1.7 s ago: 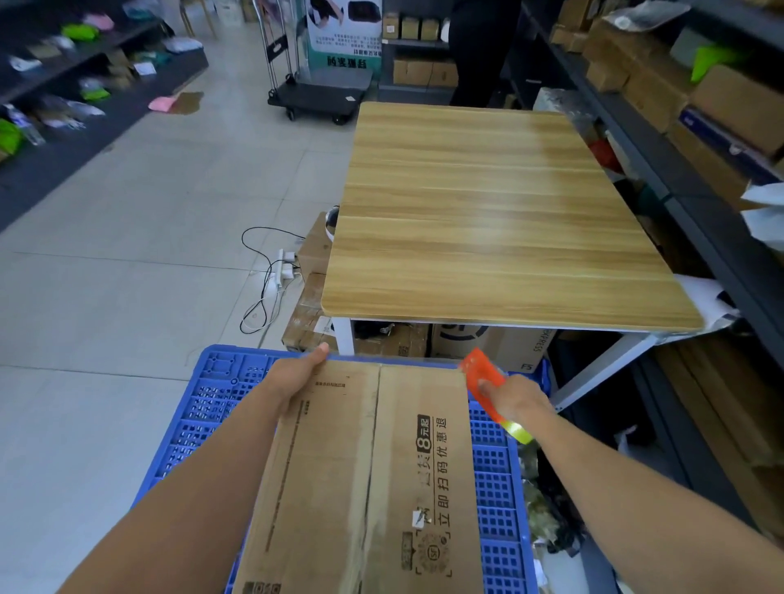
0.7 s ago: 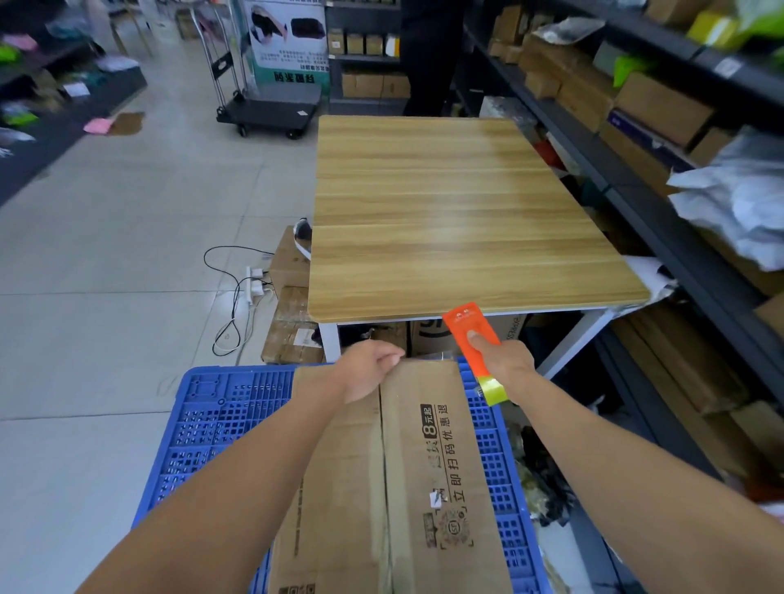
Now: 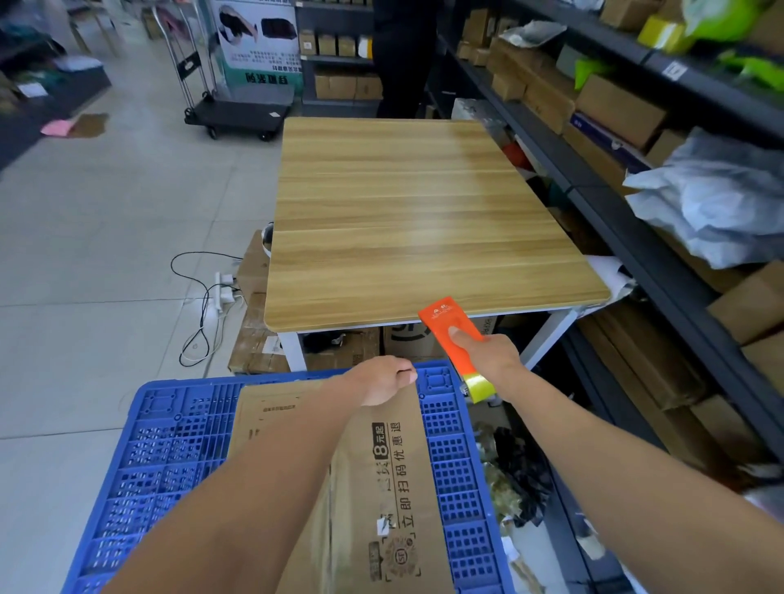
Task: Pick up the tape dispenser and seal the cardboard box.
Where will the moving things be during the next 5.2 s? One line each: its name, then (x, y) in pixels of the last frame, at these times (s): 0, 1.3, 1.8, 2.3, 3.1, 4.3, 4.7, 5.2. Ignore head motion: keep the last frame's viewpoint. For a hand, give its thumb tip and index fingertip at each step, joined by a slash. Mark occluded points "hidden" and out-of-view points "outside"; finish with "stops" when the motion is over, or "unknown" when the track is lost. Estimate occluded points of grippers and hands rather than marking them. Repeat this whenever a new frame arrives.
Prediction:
brown SF cardboard box: (343, 490) (323, 503) (332, 523) stops
orange tape dispenser with tape roll: (458, 348) (407, 359) (412, 316) (360, 441) (353, 570) outside outside outside
left hand: (414, 370)/(411, 376) (254, 382)/(242, 374) (286, 343)/(301, 348) (276, 379)/(294, 396) (210, 514)/(217, 525) outside outside outside
right hand: (451, 326)/(457, 353) (399, 360)/(408, 363) (415, 322)/(406, 317) (391, 493)/(364, 430) outside/(353, 537) outside outside outside

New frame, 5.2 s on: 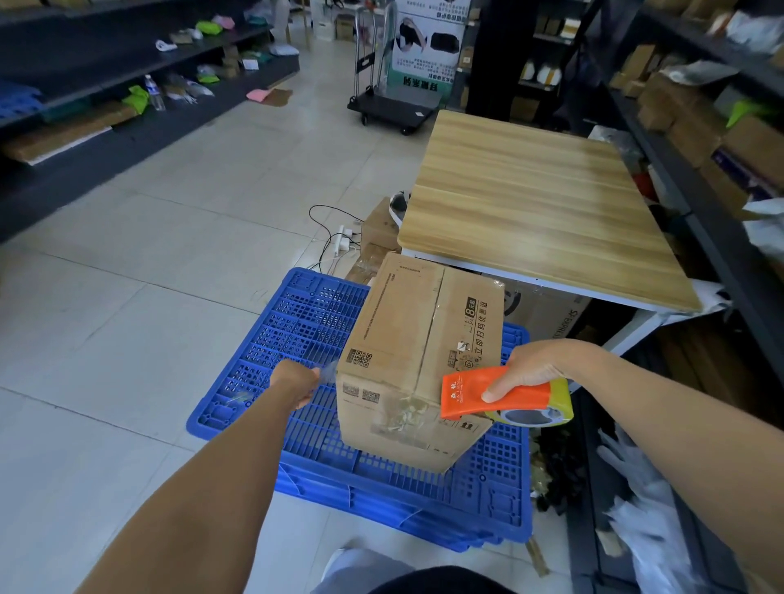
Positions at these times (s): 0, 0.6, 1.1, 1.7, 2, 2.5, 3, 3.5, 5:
orange tape dispenser with tape roll: (508, 396) (503, 396) (510, 399) (530, 399) (544, 413) (666, 446) (587, 433) (537, 422) (540, 440)
left hand: (315, 370)/(312, 382) (329, 385)/(314, 393) (296, 363)/(290, 362) (444, 375)/(384, 335) (442, 385)/(381, 337) (449, 382)/(388, 333) (450, 380)/(387, 330) (448, 394)/(397, 334) (446, 385)/(435, 337)
right hand: (478, 400)/(499, 395) (477, 396)/(498, 391) (478, 400)/(501, 395) (498, 394)/(513, 400) (514, 408)/(527, 410) (627, 452)/(628, 433) (546, 433)/(558, 412) (504, 420)/(521, 403) (502, 415)/(519, 425)

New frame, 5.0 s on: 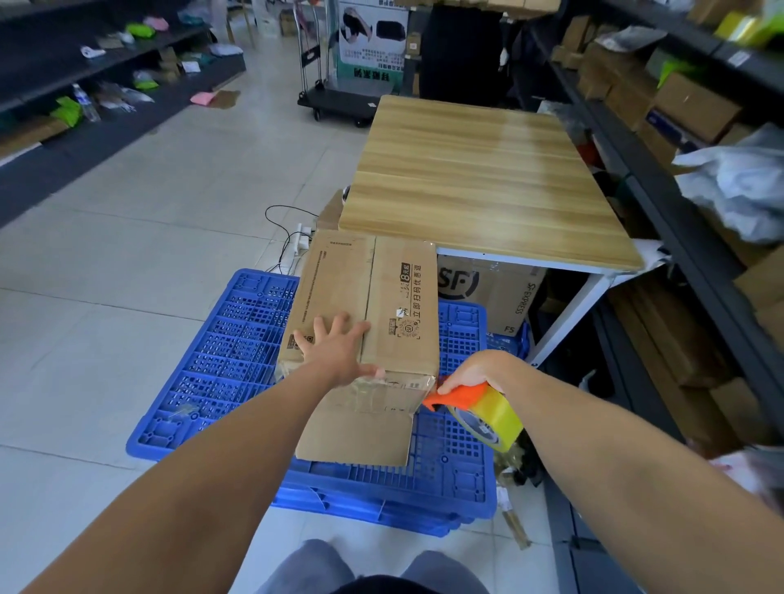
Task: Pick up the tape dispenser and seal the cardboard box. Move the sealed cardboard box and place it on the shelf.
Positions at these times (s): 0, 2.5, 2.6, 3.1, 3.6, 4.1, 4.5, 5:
brown SF cardboard box: (366, 343) (349, 339) (351, 338) (355, 337) (355, 335) (356, 335) (352, 335) (349, 336)
orange tape dispenser with tape roll: (475, 410) (440, 429) stops
left hand: (381, 367)/(369, 320) (307, 357)/(288, 358) (299, 363)/(288, 360) (298, 375)/(278, 373) (344, 358)/(295, 310) (305, 374)/(288, 368) (311, 373)/(302, 370) (293, 357)/(250, 351)
right hand: (441, 391)/(460, 399) (408, 372)/(399, 372) (408, 373)/(403, 377) (449, 379)/(447, 385) (373, 364)/(430, 321) (413, 380)/(448, 338) (414, 381)/(408, 367) (379, 344)/(429, 339)

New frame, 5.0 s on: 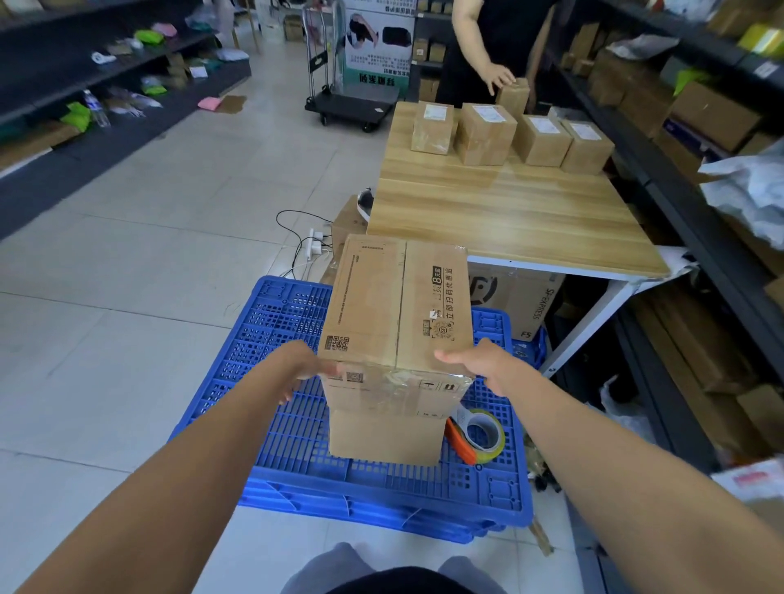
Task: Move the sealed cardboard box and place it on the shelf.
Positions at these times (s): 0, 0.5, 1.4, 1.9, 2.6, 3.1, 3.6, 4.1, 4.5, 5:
brown SF cardboard box: (396, 347) (396, 346) (396, 348) (400, 344) (401, 330) (381, 303) (375, 317) (368, 282) (371, 290) (350, 305)
left hand: (344, 368)/(297, 362) (385, 373)/(322, 319) (333, 336)/(328, 350) (363, 309)/(343, 320) (364, 256)/(358, 278) (340, 239)/(323, 260) (291, 228)/(292, 263) (305, 202)/(294, 228) (309, 312)/(309, 304) (282, 351)/(278, 340)
right hand: (429, 355)/(471, 348) (422, 375)/(474, 340) (443, 362)/(456, 357) (447, 319)/(455, 330) (449, 271)/(455, 296) (450, 243)/(459, 270) (459, 214)/(449, 264) (434, 205)/(433, 244) (420, 333)/(423, 328) (402, 339)/(410, 332)

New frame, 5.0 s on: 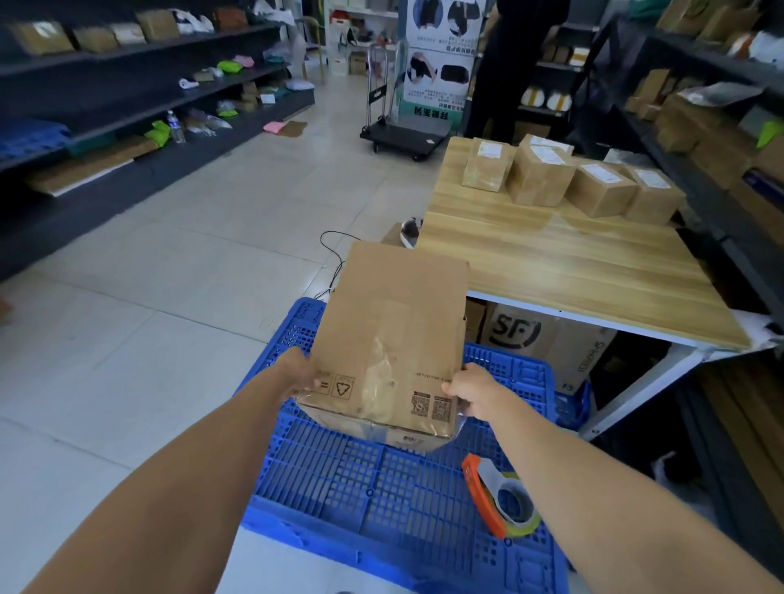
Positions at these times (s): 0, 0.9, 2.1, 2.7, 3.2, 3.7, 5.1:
brown SF cardboard box: (386, 345) (374, 388) (343, 435) (402, 349) (498, 261) outside hidden
left hand: (311, 386)/(308, 374) (331, 414)/(282, 380) (250, 456)/(251, 451) (280, 346)/(278, 332) (381, 192)/(378, 175) (735, 216)/(753, 192) unknown
right hand: (438, 388)/(447, 380) (425, 330)/(433, 329) (426, 358)/(426, 368) (505, 266)/(500, 284) (692, 202)/(664, 227) outside unknown

